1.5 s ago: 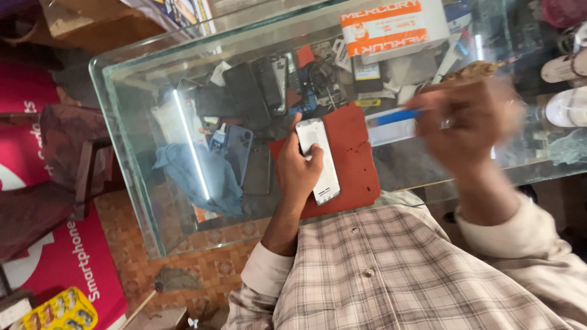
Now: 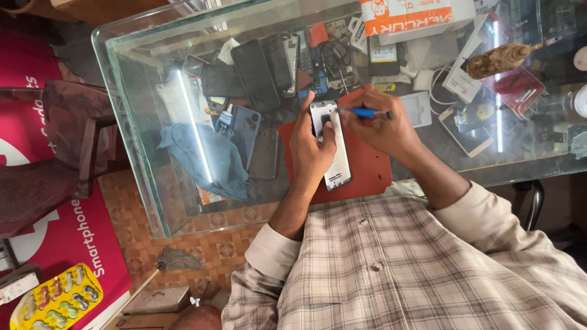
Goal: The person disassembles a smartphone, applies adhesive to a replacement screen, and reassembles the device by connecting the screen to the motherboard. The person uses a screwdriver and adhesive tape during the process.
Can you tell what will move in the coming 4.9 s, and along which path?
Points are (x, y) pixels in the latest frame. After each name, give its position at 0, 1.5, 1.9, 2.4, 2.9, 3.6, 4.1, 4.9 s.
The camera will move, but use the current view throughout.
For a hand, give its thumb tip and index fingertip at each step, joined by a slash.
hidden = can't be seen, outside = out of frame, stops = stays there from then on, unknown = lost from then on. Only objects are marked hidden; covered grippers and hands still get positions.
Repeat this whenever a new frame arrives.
silver phone frame: (330, 145) (326, 135) (330, 136) (332, 138) (332, 138) (333, 139) (333, 137) (335, 133)
blue-handled tool: (365, 113) (484, 98) (415, 153) (408, 147) (408, 147) (411, 147) (410, 153) (413, 164)
crusty nozzle bottle: (497, 60) (469, 71) (385, 146) (377, 143) (376, 141) (379, 142) (380, 149) (385, 162)
left hand: (328, 123)/(314, 94) (321, 119)/(311, 93) (327, 124)/(315, 98) (333, 127)/(324, 103) stops
right hand: (347, 117)/(351, 111) (456, 84)/(473, 68) (383, 158)/(389, 136) (375, 155)/(385, 133) (376, 153)/(386, 133) (378, 152)/(388, 134) (379, 159)/(388, 144) (382, 172)/(391, 153)

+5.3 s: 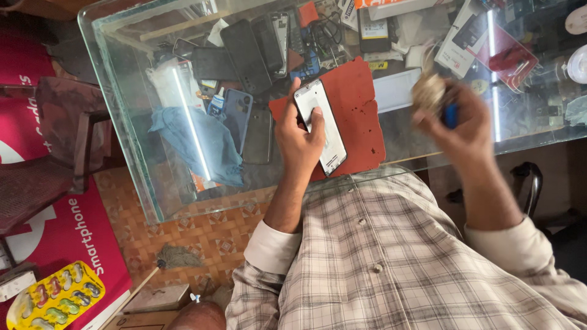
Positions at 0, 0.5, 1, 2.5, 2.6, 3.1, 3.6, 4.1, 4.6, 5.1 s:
blue-handled tool: (451, 114) (524, 39) (457, 89) (352, 82) (357, 93) (363, 110) (374, 151) (372, 150) (346, 77) (343, 78)
crusty nozzle bottle: (428, 92) (505, 13) stops
left hand: (316, 110)/(298, 81) (312, 110)/(300, 86) (361, 251)/(369, 223) (316, 106)/(304, 76) (316, 104)/(304, 75) (316, 101)/(306, 72) stops
right hand: (417, 111)/(430, 86) (492, 36)/(533, 5) (459, 75)/(454, 69) (336, 86)/(336, 78) (336, 93)/(337, 88) (336, 104)/(337, 97) (350, 141)/(351, 131) (353, 143)/(353, 130) (330, 71)/(329, 59) (327, 73)/(327, 64)

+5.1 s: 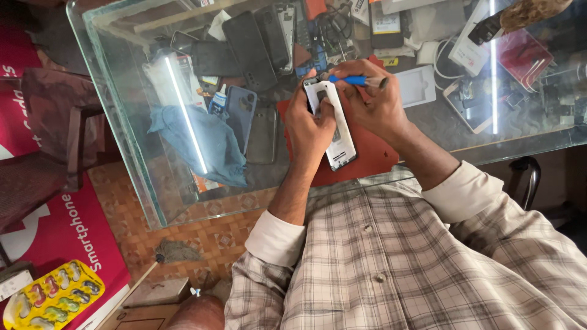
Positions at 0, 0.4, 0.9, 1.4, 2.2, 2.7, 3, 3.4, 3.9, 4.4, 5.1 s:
silver phone frame: (330, 123) (332, 122) (329, 121) (323, 107) (324, 127) (323, 125) (319, 124) (311, 122) (322, 128) (325, 128) (334, 134)
blue-handled tool: (354, 81) (360, 73) (359, 82) (420, 138) (380, 105) (374, 112) (374, 111) (364, 114) (380, 125) (397, 155) (413, 120)
left hand: (324, 100)/(314, 70) (324, 100)/(314, 70) (323, 99)/(312, 69) (314, 96)/(299, 73) (321, 129)/(296, 130) (318, 124)/(294, 123) (313, 121)/(287, 117) (298, 117)/(274, 112) (318, 126)/(292, 124) (321, 127)/(296, 126) (334, 157)/(313, 136)
right hand: (337, 76)/(338, 66) (347, 82)/(352, 73) (351, 88)/(351, 80) (398, 138)/(402, 130) (366, 106)/(372, 103) (361, 112)/(368, 104) (359, 113)/(367, 107) (356, 118)/(361, 109) (365, 123)/(370, 115) (377, 149)/(381, 145) (394, 112)/(402, 107)

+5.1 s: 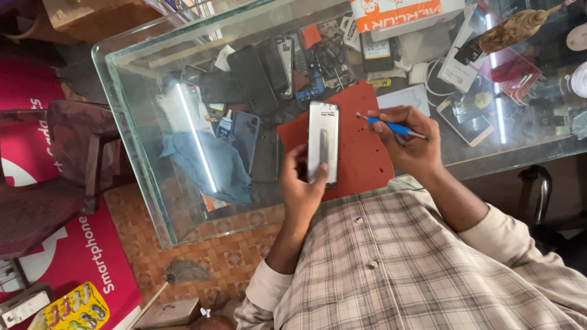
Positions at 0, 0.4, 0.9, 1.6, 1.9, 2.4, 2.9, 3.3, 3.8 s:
silver phone frame: (323, 143) (327, 144) (326, 137) (324, 134) (323, 134) (331, 138) (342, 135) (348, 132) (345, 136)
blue-handled tool: (394, 127) (354, 111) (360, 108) (375, 184) (374, 182) (450, 93) (515, 75) stops
orange and white Mercury packet: (396, 13) (396, 13) (396, 13) (396, 13) (396, 13) (396, 13) (396, 13) (396, 13) outside
left hand: (324, 164)/(304, 146) (338, 164)/(324, 145) (337, 161)/(322, 142) (335, 155)/(321, 143) (334, 156)/(322, 151) (323, 158)/(318, 128) (316, 149)/(333, 111) (324, 142)/(340, 111) (331, 139)/(343, 105)
right hand: (372, 120)/(379, 115) (335, 106)/(340, 100) (334, 102)/(341, 103) (358, 179)/(363, 171) (353, 176)/(358, 168) (440, 100)/(443, 87) (471, 200)/(463, 206) (412, 86)/(420, 67) (410, 15)/outside

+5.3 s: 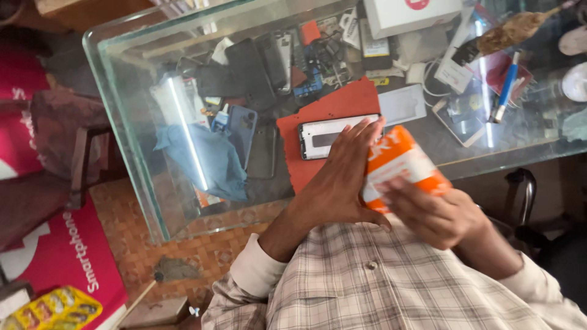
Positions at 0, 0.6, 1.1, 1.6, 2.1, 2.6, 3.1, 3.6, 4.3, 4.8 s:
orange and white Mercury packet: (404, 171) (352, 176) (288, 162) (260, 151) (248, 158) (249, 147) (246, 155) stops
green-backed replacement screen: hidden hidden (377, 114) (394, 105) (377, 112) (396, 111) (400, 146) (419, 137) (448, 110) (515, 122)
left hand: (387, 220)/(373, 127) (354, 182)/(342, 144) (282, 194)/(267, 135) (270, 179)/(240, 130) (338, 142)/(333, 142) (260, 147)/(254, 142) (301, 145)/(281, 123) (362, 167)/(341, 108) (373, 161)/(369, 110) (452, 102)/(445, 43)
right hand: (416, 198)/(403, 194) (381, 184)/(377, 168) (423, 98)/(428, 103) (439, 82)/(429, 83) (423, 93)/(419, 99) (439, 84)/(436, 89) (417, 110)/(407, 111) (456, 147)/(407, 123) (486, 130)/(434, 105) (560, 164)/(500, 127)

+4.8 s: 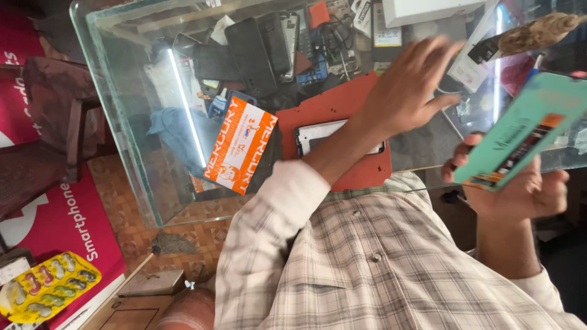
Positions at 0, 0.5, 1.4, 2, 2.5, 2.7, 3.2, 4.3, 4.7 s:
silver phone frame: (330, 138) (330, 138) (330, 138) (330, 138) (353, 140) (359, 138) (360, 137) (370, 133) (376, 132)
crusty nozzle bottle: (537, 35) (541, 29) (211, 154) stops
green-backed replacement screen: (521, 131) (549, 153) (456, 103) (426, 111) (435, 109) (435, 109) (439, 106) (475, 96) (503, 91)
left hand: (457, 104)/(457, 41) (542, 47)/outside (237, 159)/(188, 149) (311, 158)/(290, 141) (344, 151)/(314, 123) (349, 147)/(334, 130) (358, 150)/(328, 121) (355, 149)/(335, 112) (365, 154)/(337, 108)
right hand: (561, 178)/(505, 135) outside/(553, 143) (488, 138)/(437, 102) (428, 118)/(412, 89) (423, 121)/(421, 97) (428, 120)/(425, 97) (434, 118)/(429, 97) (477, 116)/(466, 80) (502, 131)/(507, 83)

